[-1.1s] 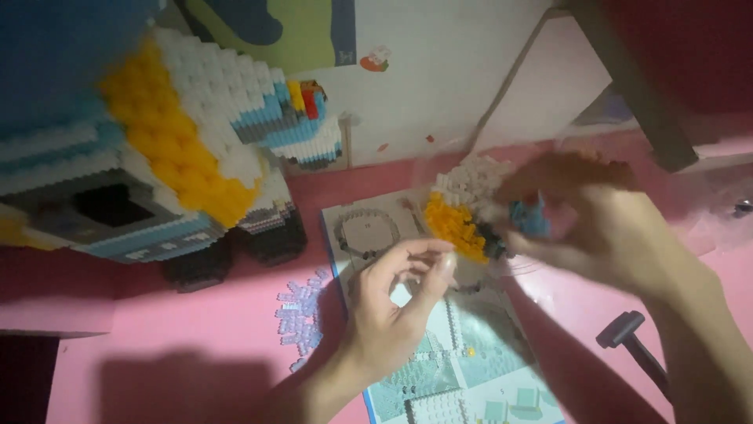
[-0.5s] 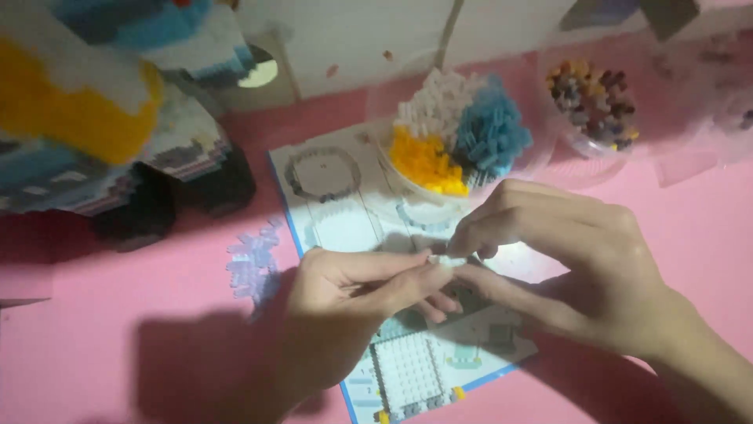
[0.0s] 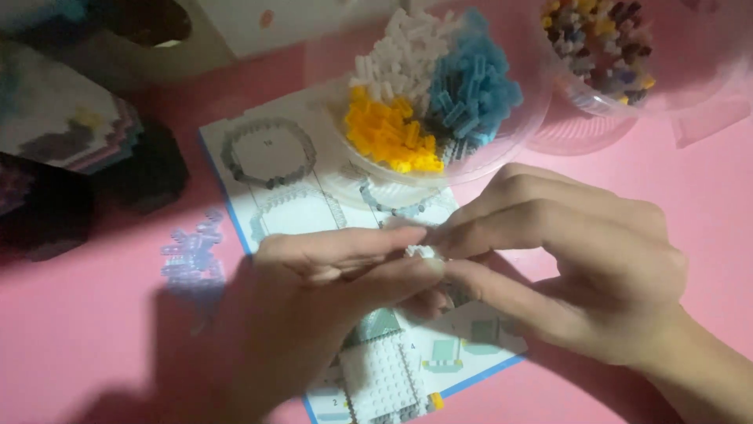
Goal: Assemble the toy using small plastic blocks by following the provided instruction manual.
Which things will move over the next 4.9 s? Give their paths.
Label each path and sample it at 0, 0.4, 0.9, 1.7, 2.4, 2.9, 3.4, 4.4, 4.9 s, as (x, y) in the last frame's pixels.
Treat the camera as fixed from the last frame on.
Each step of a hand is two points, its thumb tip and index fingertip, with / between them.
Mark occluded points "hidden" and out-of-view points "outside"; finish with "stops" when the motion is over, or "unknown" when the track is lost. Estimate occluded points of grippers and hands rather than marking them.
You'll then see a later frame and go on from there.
small white block: (421, 252) (451, 231) (455, 228) (445, 229) (432, 248) (429, 254) (424, 254) (467, 246) (476, 256)
small white block: hidden (441, 240) (439, 242) (403, 233) (403, 242) (401, 248) (402, 249) (443, 245) (450, 257)
left hand: (425, 262)/(425, 245) (420, 253)/(432, 250) (423, 257)/(441, 241) (393, 242)/(412, 247) (390, 246)/(420, 268) (393, 248)/(415, 277) (400, 249)/(413, 276) (420, 267)/(417, 227) (432, 276)/(435, 250)
right hand: (446, 269)/(449, 252) (479, 241)/(481, 233) (481, 243)/(489, 231) (453, 244)/(454, 227) (451, 255)/(445, 250) (451, 262)/(441, 249) (442, 262)/(435, 252) (484, 264)/(482, 242) (666, 304)/(696, 273)

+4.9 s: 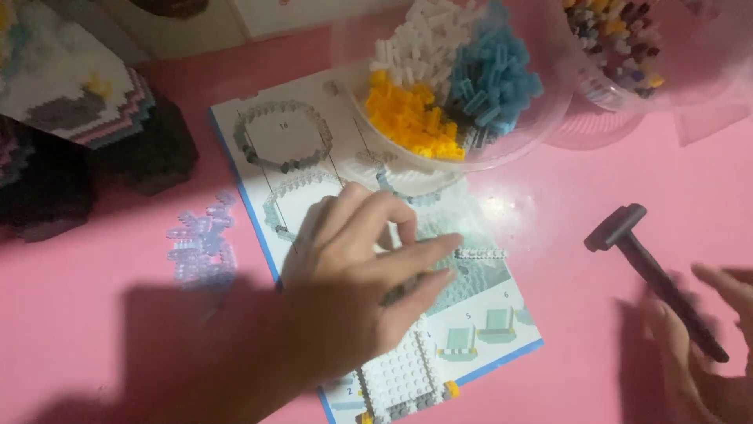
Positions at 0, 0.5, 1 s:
small black toy hammer: (651, 274) (582, 305) hidden
left hand: (449, 270)/(455, 244) (462, 266)/(439, 270) (459, 260)/(410, 290)
right hand: (657, 298)/(685, 271) (633, 364)/(622, 355) unknown

